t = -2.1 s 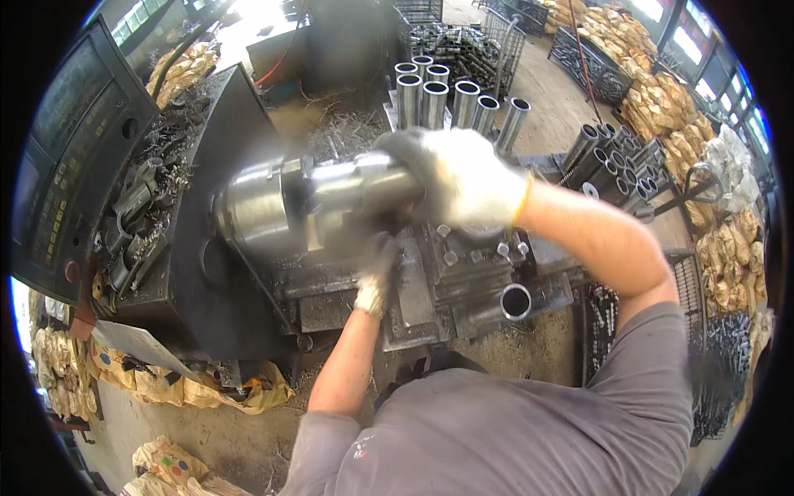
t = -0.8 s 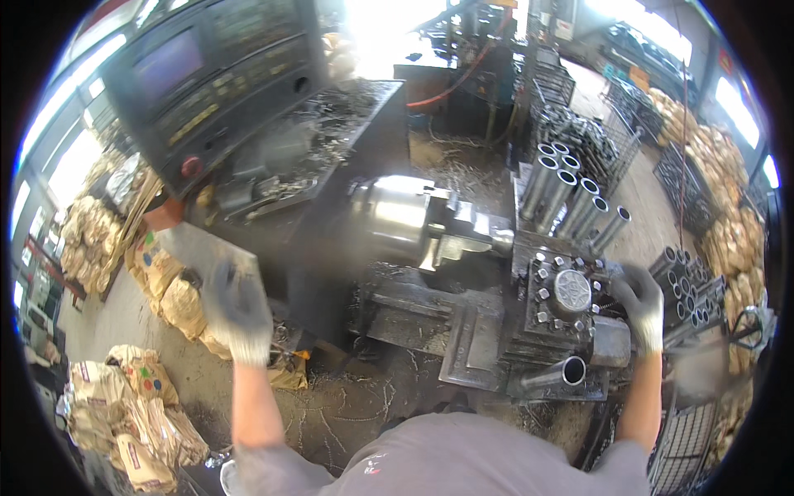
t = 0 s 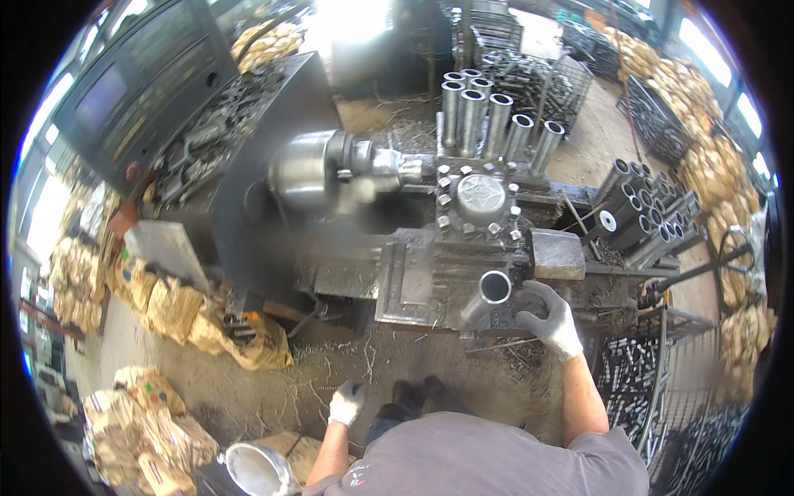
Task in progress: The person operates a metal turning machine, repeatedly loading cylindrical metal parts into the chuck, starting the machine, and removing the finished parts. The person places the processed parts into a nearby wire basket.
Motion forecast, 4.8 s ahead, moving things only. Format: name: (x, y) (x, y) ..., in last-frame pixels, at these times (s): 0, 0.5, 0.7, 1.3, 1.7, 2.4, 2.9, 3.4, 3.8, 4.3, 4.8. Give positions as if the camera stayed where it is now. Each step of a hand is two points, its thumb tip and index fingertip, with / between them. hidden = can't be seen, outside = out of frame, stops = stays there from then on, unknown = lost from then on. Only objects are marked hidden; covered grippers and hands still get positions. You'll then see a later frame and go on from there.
flared steel tube: (484, 299) (344, 420) outside outside outside stops
left hand: (363, 386)/(359, 384) outside outside outside outside unknown
right hand: (519, 314)/(526, 283) (353, 424)/(362, 408) outside outside outside unknown

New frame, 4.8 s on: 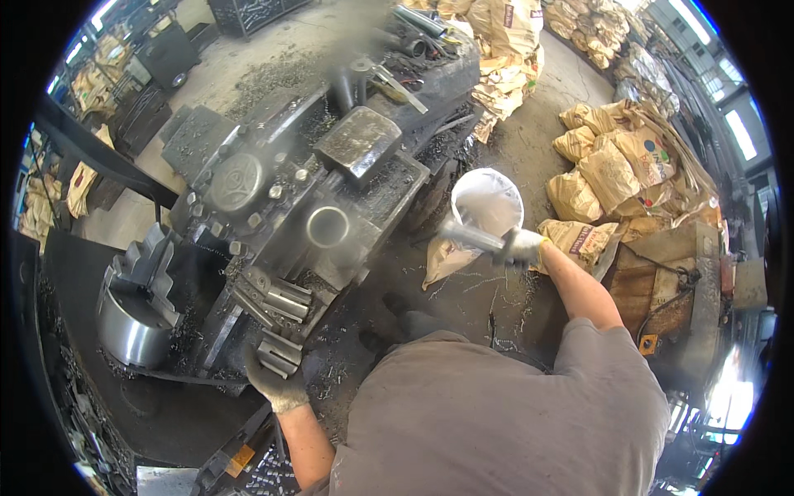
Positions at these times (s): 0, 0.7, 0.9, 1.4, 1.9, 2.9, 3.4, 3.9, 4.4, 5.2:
flared steel tube: (330, 238) (287, 372) (262, 374) (185, 334) (186, 220) (181, 223) (181, 223) (181, 223) hidden hidden
split steel sleeve half: (279, 355) (288, 366) (262, 371) (242, 341) hidden hidden hidden hidden hidden hidden
split steel sleeve half: (287, 300) (295, 304) (285, 290) (234, 312) hidden hidden hidden hidden hidden hidden
left hand: (242, 344)/(263, 325) (252, 347)/(270, 334) (227, 356)/(242, 342) (222, 292)/(227, 277) (272, 413)/(268, 408) (261, 465)/(262, 457) (60, 337)/(33, 338) (279, 422)/(274, 421) (603, 353)/(604, 349) (470, 477)/(468, 473)
right hand: (496, 265)/(501, 261) (308, 319)/(287, 295) (289, 299)/(284, 282) (251, 356)/(203, 303) (215, 222)/(201, 206) (178, 190)/(161, 162) (323, 276)/(302, 260) (336, 372)/(318, 367) (434, 482)/(426, 483) outside

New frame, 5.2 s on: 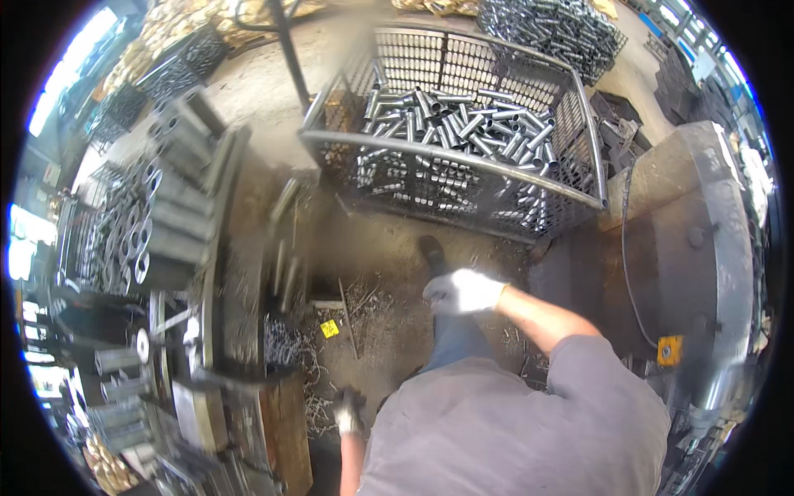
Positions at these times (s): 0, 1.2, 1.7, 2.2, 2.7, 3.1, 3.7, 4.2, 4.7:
flared steel tube: hidden (449, 224) (434, 210) (456, 131) (264, 420) outside outside outside outside
flared steel tube: hidden (456, 220) (436, 235) (396, 266) (287, 348) (242, 489) outside stops
left hand: (348, 388)/(351, 387) (366, 149)/(361, 153) (368, 148)/(365, 151) (379, 151)/(375, 145) (293, 403)/(280, 380) outside outside outside outside
right hand: (436, 304)/(430, 294) (460, 234)/(465, 236) (454, 213)/(451, 214) (463, 146)/(459, 132) (315, 391)/(292, 368) outside/(241, 488) (163, 486)/(144, 458) (178, 466)/(175, 459) (184, 482)/(177, 471)

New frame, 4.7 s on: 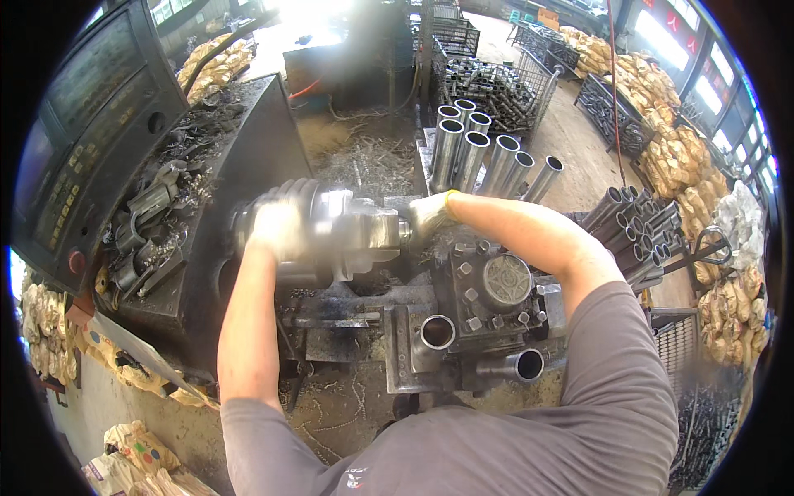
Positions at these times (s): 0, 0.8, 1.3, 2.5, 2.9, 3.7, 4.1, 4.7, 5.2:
flared steel tube: (402, 229) (447, 190) (355, 209) (398, 377) (417, 387) (589, 396) (596, 272) (586, 277) (586, 269)
flared steel tube: (432, 342) (432, 342) (432, 342) (432, 342) (432, 342) (432, 342) (429, 334) (419, 327) (415, 326)
split steel sleeve half: hidden (451, 200) (426, 292) (410, 392) (374, 393) (399, 396) (422, 377) stops
split steel sleeve half: hidden (455, 191) (445, 224) (419, 382) (424, 378) (434, 366) stops
lathe chuck: (320, 232) (314, 235) (303, 233) stops
left hand: (324, 239)/(315, 183) (306, 230)/(302, 186) (319, 296)/(313, 238) (402, 358)/(392, 357) (349, 365)/(372, 362) (409, 381)/(400, 358) (431, 338)/(405, 306) (429, 325)/(406, 298) (414, 321)/(390, 292)
right hand: (415, 247)/(406, 226) (446, 210)/(439, 205) (364, 334)/(375, 221) (413, 418)/(430, 395) (416, 424)/(422, 396) (556, 407)/(564, 376) (571, 283)/(586, 266) (563, 287)/(573, 271) (565, 290)/(584, 268)

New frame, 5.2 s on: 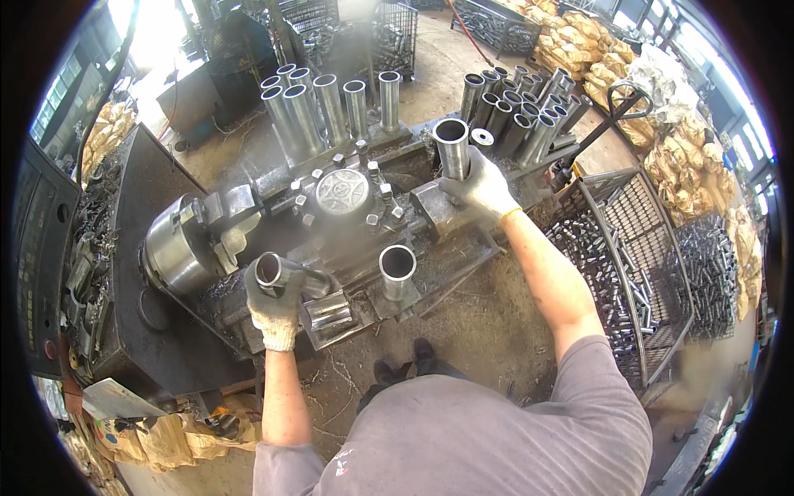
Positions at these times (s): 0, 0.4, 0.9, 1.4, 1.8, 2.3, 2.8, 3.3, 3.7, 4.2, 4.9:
flared steel tube: (454, 155) (426, 177) (418, 173) (426, 177) (426, 177) (426, 177) (426, 177) (426, 177) (426, 177) (432, 162) (387, 375)
flared steel tube: (288, 275) (281, 282) (277, 293) (261, 307) (273, 339) (286, 324) (275, 184) (276, 192) (269, 194) stops
split steel sleeve half: (331, 321) (331, 321) (331, 321) (331, 321) (311, 322) (282, 323) hidden hidden hidden hidden hidden
split steel sleeve half: (326, 305) (326, 305) (326, 305) (326, 305) (327, 307) (299, 311) hidden hidden hidden hidden hidden
left hand: (299, 274)/(267, 258) (280, 282)/(247, 265) (276, 291)/(245, 275) (223, 306)/(230, 292) (222, 331)/(252, 307) (238, 334)/(257, 293) (256, 378)/(257, 370) (220, 434)/(232, 433) (215, 430)/(225, 429) (68, 308)/(48, 298) (412, 397)/(348, 371)
right hand: (442, 185)/(458, 156) (440, 194)/(439, 164) (434, 195)/(432, 158) (452, 212)/(455, 174) (348, 317)/(345, 308) (288, 354)/(302, 314) (309, 176)/(298, 167) (307, 201)/(312, 185) (293, 168)/(286, 140) (439, 184)/(438, 155) (395, 425)/(355, 387)

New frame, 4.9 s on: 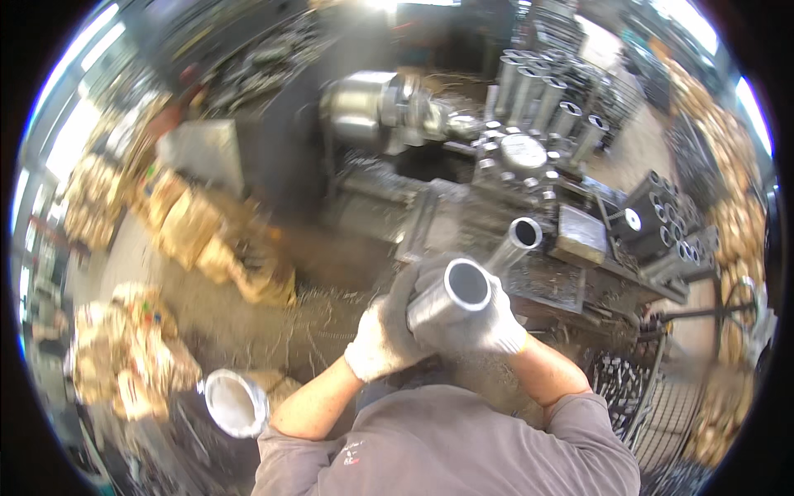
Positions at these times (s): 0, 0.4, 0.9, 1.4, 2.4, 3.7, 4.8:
flared steel tube: (447, 298) (271, 398) outside outside stops
flared steel tube: hidden hidden hidden hidden hidden outside (258, 471)
left hand: (445, 335)/(423, 269) (313, 453)/(278, 434) unknown
right hand: (422, 332)/(425, 275) (250, 396)/(242, 384) outside outside outside outside (254, 460)/(255, 458)

